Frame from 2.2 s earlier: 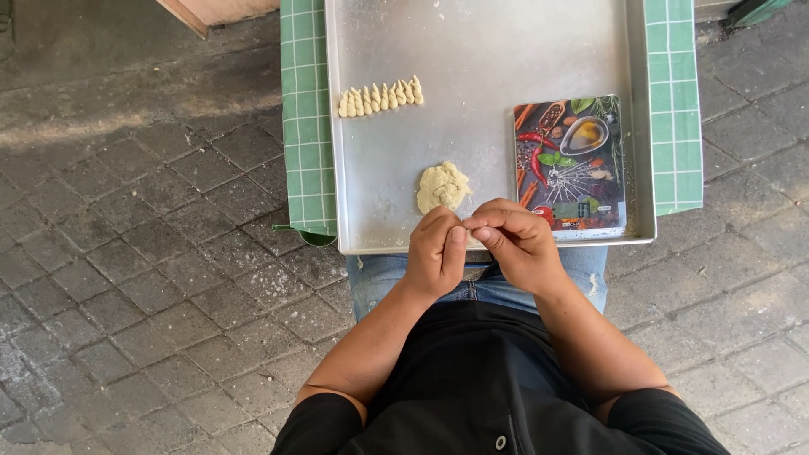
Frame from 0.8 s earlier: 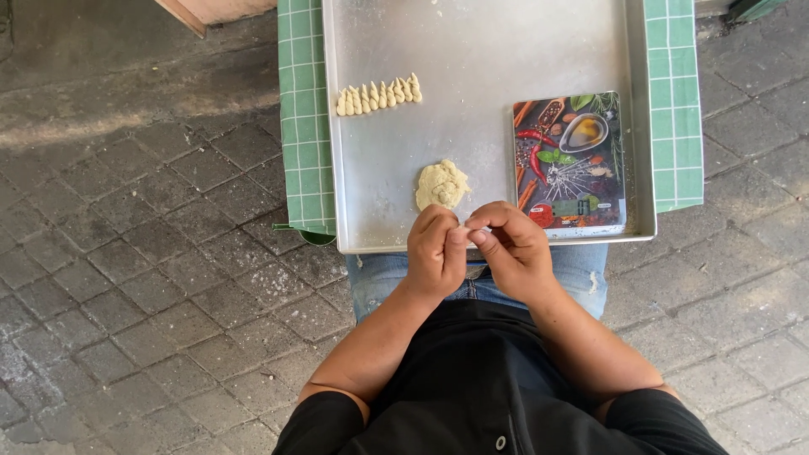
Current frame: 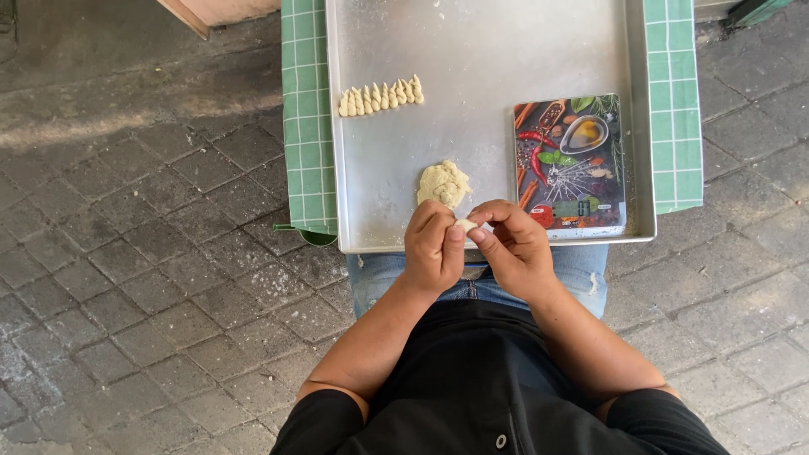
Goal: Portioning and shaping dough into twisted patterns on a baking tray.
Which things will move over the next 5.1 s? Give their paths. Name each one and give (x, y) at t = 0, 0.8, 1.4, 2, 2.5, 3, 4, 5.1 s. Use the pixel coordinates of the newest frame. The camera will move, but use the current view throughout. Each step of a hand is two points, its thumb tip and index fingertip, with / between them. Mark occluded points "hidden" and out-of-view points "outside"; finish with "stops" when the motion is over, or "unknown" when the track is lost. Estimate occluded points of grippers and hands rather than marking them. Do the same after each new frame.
small dough piece: (465, 225) (469, 218) (468, 227) (473, 219) (468, 223) (469, 227) (465, 224) (474, 208)
left hand: (455, 223)/(454, 241) (456, 219)/(457, 233) (455, 225)/(453, 238) (455, 219)/(455, 235) (453, 220)/(454, 240) (460, 229)/(456, 234) (458, 222)/(453, 237) (471, 216)/(469, 206)
right hand: (473, 232)/(470, 221) (472, 228)/(487, 200) (481, 223)/(475, 218) (470, 232)/(482, 204) (472, 229)/(473, 217) (473, 233)/(477, 203) (468, 231)/(470, 226) (480, 206)/(475, 203)

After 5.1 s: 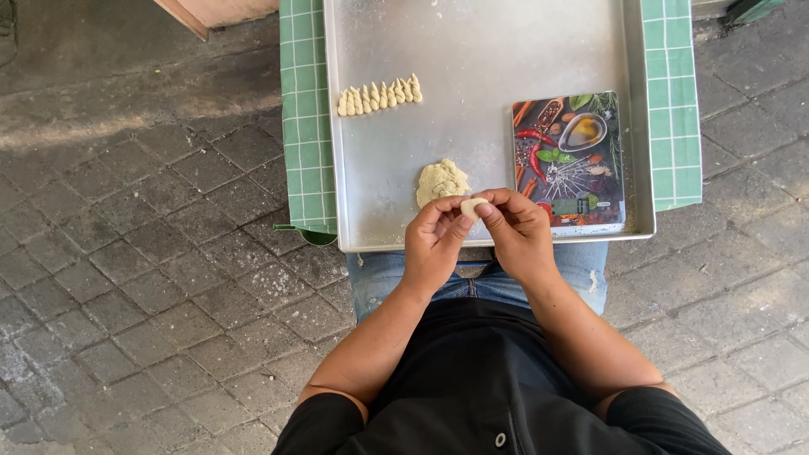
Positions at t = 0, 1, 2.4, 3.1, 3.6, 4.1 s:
small dough piece: (473, 206) (454, 186) (468, 195) (481, 210) (479, 205) (475, 212)
left hand: (470, 214)/(468, 204) (452, 180)/(455, 180) (462, 197)/(453, 193) (472, 229)/(473, 204) (468, 228)/(464, 208) (465, 216)/(465, 211)
right hand: (479, 204)/(474, 201) (455, 188)/(457, 178) (480, 202)/(483, 196) (471, 218)/(480, 203) (484, 201)/(485, 202) (479, 218)/(484, 198)

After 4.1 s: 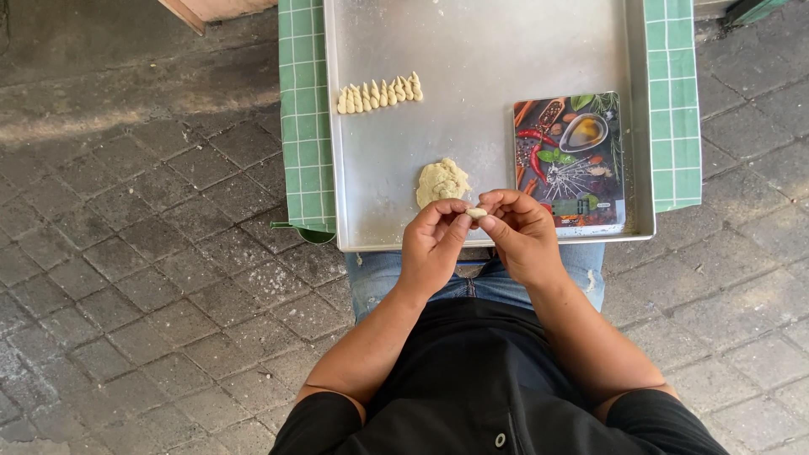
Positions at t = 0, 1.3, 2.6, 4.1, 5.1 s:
right hand: (480, 218)/(485, 198) (489, 210)/(475, 192) (480, 209)/(477, 199) (480, 208)/(477, 202) (490, 205)/(478, 192)

